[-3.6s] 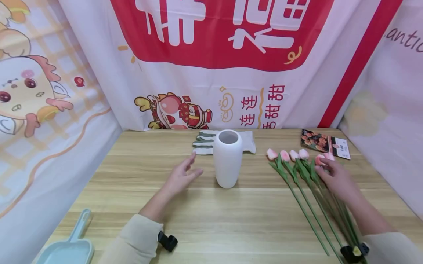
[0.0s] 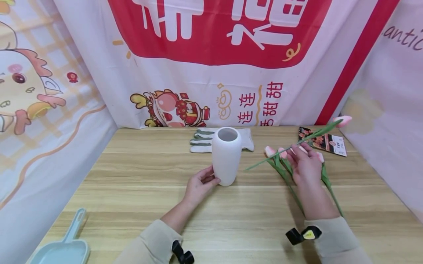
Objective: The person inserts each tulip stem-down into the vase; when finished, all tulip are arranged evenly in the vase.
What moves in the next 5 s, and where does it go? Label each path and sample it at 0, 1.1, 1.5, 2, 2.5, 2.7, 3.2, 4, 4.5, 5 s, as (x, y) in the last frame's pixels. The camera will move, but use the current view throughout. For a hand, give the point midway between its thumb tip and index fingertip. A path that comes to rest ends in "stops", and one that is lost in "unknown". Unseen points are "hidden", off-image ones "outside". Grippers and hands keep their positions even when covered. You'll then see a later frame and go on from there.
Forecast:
pink tulip with green stem: (299, 143) (301, 113) (293, 104) (261, 100) (227, 111) (225, 120) stops
right hand: (291, 143) (279, 116) (265, 115) (240, 122) (230, 128) (229, 128) (245, 130) (309, 157) (327, 183) (327, 193)

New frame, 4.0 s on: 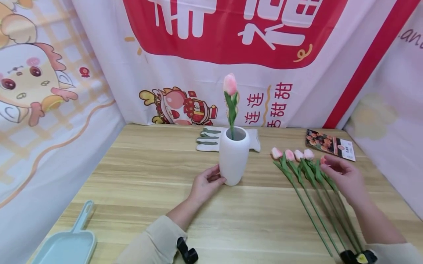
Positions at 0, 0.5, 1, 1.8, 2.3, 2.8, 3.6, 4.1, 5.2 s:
deep pink tulip with green stem: (342, 202) (342, 202) (342, 202) (346, 199) (344, 193) (324, 184) (307, 166) (311, 156) (316, 123)
right hand: (317, 160) (334, 187) (334, 198) (338, 194) (335, 185) (317, 176) (303, 162) (306, 154) (305, 122)

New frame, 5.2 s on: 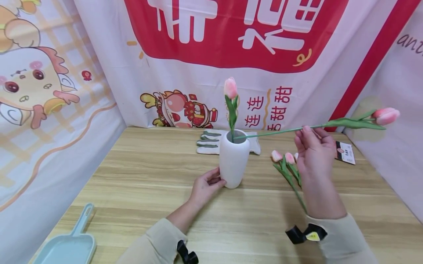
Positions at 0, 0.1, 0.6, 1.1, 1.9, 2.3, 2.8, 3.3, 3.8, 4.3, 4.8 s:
deep pink tulip with green stem: (316, 126) (315, 125) (308, 121) (300, 110) (257, 106) (245, 110) (241, 123) stops
right hand: (305, 125) (300, 123) (287, 122) (278, 117) (246, 121) (241, 127) (243, 126) (270, 135) (308, 157) (321, 180) (323, 193)

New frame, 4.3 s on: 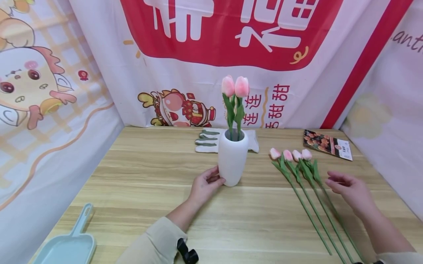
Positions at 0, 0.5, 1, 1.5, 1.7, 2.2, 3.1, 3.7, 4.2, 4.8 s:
pale pink tulip with green stem: (329, 199) (329, 199) (329, 199) (331, 198) (332, 194) (332, 187) (325, 175) (322, 164) (323, 153) (332, 129)
right hand: (319, 177) (321, 189) (320, 192) (322, 190) (325, 188) (325, 182) (322, 172) (314, 164) (313, 152) (320, 130)

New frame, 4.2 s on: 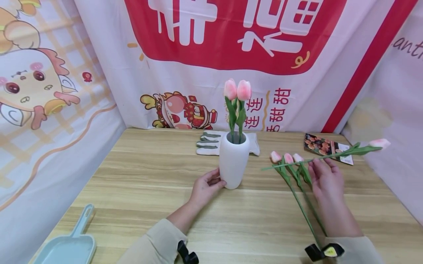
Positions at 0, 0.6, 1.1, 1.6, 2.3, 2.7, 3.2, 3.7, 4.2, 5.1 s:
pale pink tulip with green stem: (325, 157) (333, 133) (317, 119) (307, 109) (255, 99) (236, 104) (229, 114) (227, 128) stops
right hand: (314, 156) (321, 134) (296, 121) (278, 118) (239, 121) (233, 127) (230, 131) (231, 131) (256, 136) (314, 172)

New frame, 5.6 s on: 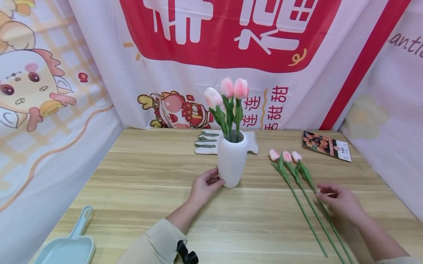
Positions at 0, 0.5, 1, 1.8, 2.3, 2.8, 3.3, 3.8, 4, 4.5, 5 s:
pink and white tulip with green stem: (320, 201) (320, 200) (321, 200) (323, 190) (316, 175) (317, 161) (321, 144) (322, 128) (321, 123) (313, 113) (273, 102)
right hand: (313, 189) (311, 194) (313, 194) (313, 184) (310, 174) (306, 161) (309, 143) (306, 127) (299, 124) (275, 123) (250, 125)

